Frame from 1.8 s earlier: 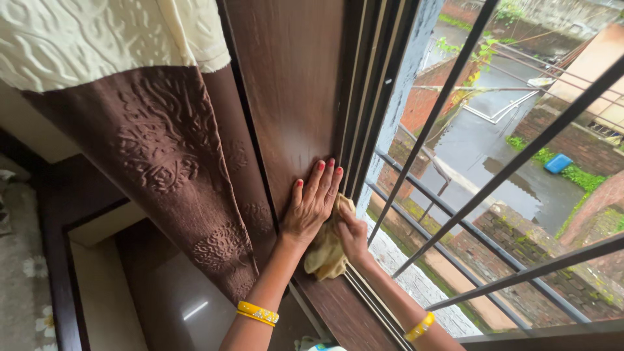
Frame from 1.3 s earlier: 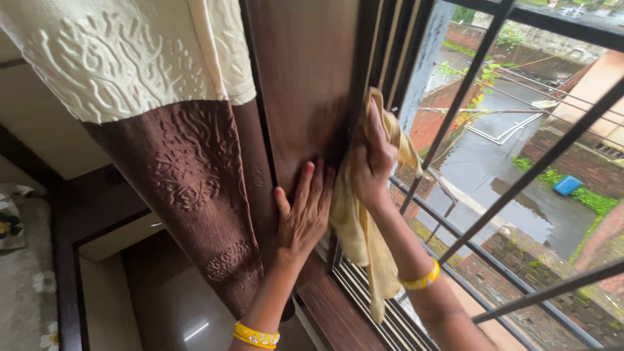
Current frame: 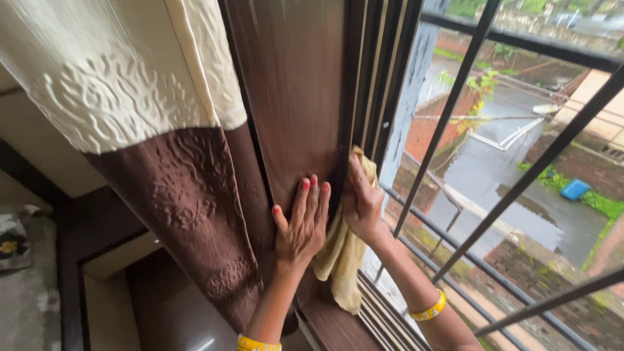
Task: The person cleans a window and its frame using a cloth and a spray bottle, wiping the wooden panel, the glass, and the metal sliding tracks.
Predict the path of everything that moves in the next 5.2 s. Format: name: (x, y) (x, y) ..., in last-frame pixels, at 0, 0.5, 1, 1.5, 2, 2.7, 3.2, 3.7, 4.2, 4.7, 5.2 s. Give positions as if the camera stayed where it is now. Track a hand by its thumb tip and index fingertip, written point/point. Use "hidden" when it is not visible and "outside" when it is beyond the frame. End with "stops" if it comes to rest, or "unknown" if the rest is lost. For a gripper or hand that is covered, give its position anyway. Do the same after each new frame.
beige cleaning cloth: (345, 244) (372, 173) (357, 76) outside (340, 78) (343, 112) (326, 244) (323, 264) (321, 277) (316, 308) (313, 306)
left hand: (319, 210)/(323, 183) (325, 213)/(315, 180) (335, 113)/(327, 46) (338, 87)/(307, 2) (317, 97)/outside (276, 85)/outside (308, 174)/(284, 105) (302, 204)/(287, 157) (296, 181)/(289, 155) (295, 175)/(293, 156) (293, 175)/(292, 156)
right hand: (355, 191)/(355, 159) (400, 55)/(417, 9) outside outside outside (313, 116)/(308, 98) (321, 164)/(317, 150) unknown

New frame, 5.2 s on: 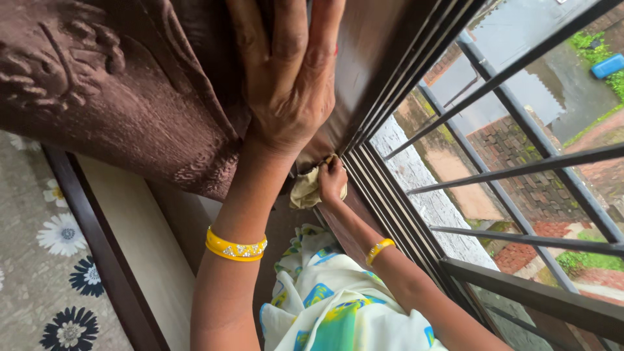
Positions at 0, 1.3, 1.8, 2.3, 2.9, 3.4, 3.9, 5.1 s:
beige cleaning cloth: (310, 186) (331, 197) (343, 213) (333, 195) (346, 210) (336, 192) (356, 211) (357, 215)
left hand: (323, 34)/outside (335, 38)/outside (305, 34)/outside (387, 85)/(428, 67) (369, 82)/(399, 61) (379, 86)/(406, 61) stops
right hand: (325, 163)/(331, 155) (343, 175)/(340, 161) (371, 212)/(369, 202) (348, 174)/(344, 155) (377, 203)/(382, 194) (359, 171)/(360, 157) (396, 210)/(396, 208) (410, 223)/(412, 210)

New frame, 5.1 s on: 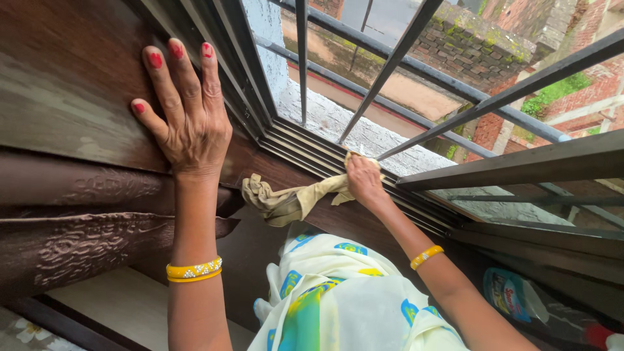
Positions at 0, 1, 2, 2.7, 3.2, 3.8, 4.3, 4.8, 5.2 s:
beige cleaning cloth: (307, 195) (296, 191) (278, 182) (281, 187) (294, 193) (293, 194) (308, 195) (300, 187) (322, 197)
left hand: (195, 89)/(198, 58) (199, 88)/(199, 56) (202, 85)/(193, 55) (194, 87)/(188, 52) (194, 84)/(186, 50) (196, 84)/(196, 54) (205, 81)/(204, 49) (215, 84)/(213, 54) (224, 82)/(223, 55)
right hand: (356, 174)/(352, 161) (329, 165)/(325, 152) (276, 137)/(275, 136) (279, 146)/(277, 143) (311, 154)/(317, 154) (311, 162)/(300, 139) (366, 172)/(364, 171) (308, 169)/(294, 149) (362, 190)/(361, 180)

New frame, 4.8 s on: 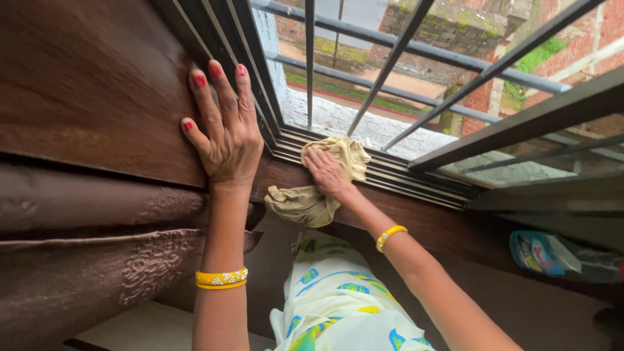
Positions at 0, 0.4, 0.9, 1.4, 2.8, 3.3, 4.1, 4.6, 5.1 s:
beige cleaning cloth: (317, 190) (340, 197) (335, 197) (331, 191) (338, 179) (347, 193) (349, 192) (363, 202) (344, 196)
left hand: (235, 102)/(233, 74) (244, 99)/(241, 74) (239, 99)/(231, 72) (225, 84)/(206, 46) (313, 178)/(288, 156) stops
right hand: (322, 172)/(306, 154) (378, 185)/(376, 175) (335, 183)/(330, 177) (337, 179)/(329, 169) (314, 149)/(302, 132) (363, 169)/(355, 152) (370, 170)/(360, 152) (419, 191)/(419, 183) (338, 169)/(335, 161)

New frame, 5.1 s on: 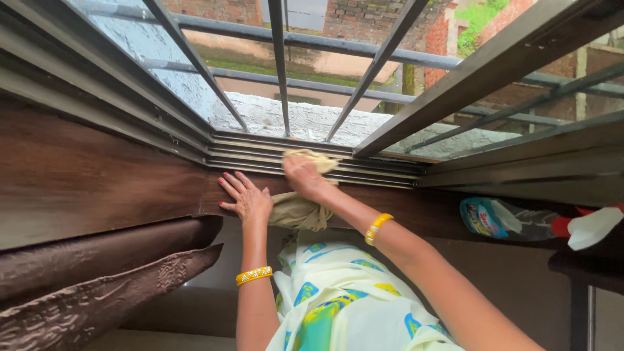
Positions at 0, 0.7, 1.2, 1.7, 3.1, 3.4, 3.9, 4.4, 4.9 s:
beige cleaning cloth: (305, 200) (317, 192) (327, 192) (318, 193) (321, 194) (321, 198) (315, 199) (312, 194) (289, 188)
left hand: (268, 188)/(235, 172) (264, 184)/(234, 166) (268, 184)/(231, 167) (263, 178)/(228, 163) (259, 172)/(241, 172) (267, 168)/(251, 148) (271, 179)/(240, 153) (275, 182)/(242, 156) (272, 182)/(241, 159)
right hand: (293, 175)/(288, 167) (351, 176)/(345, 167) (371, 170)/(371, 165) (364, 163)/(361, 160) (387, 167)/(392, 164) (381, 167)/(384, 165) (348, 170)/(345, 167) (317, 155)/(320, 140) (255, 156)/(248, 139)

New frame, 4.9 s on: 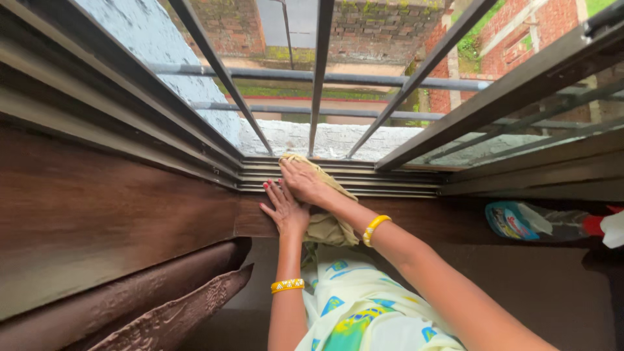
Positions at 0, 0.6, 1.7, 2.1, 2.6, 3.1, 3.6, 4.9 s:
beige cleaning cloth: (327, 210) (344, 220) (351, 215) (341, 212) (354, 204) (345, 212) (339, 207) (350, 201)
sliding glass window pane with dark metal frame: (522, 112) (522, 112) outside (507, 30) (416, 59) (399, 81) (403, 71) (413, 68)
left hand: (308, 204)/(278, 183) (330, 189)/(307, 166) (489, 103)/(524, 85) (406, 86)/(423, 68) (318, 78)/(307, 37) (321, 91)/(299, 51) (321, 84)/(300, 43) (360, 80)/(348, 35)
right hand: (292, 180)/(285, 164) (386, 196)/(381, 180) (383, 187)/(381, 184) (379, 187)/(378, 183) (403, 175)/(400, 174) (408, 177)/(419, 176) (341, 182)/(340, 172) (407, 175)/(412, 165)

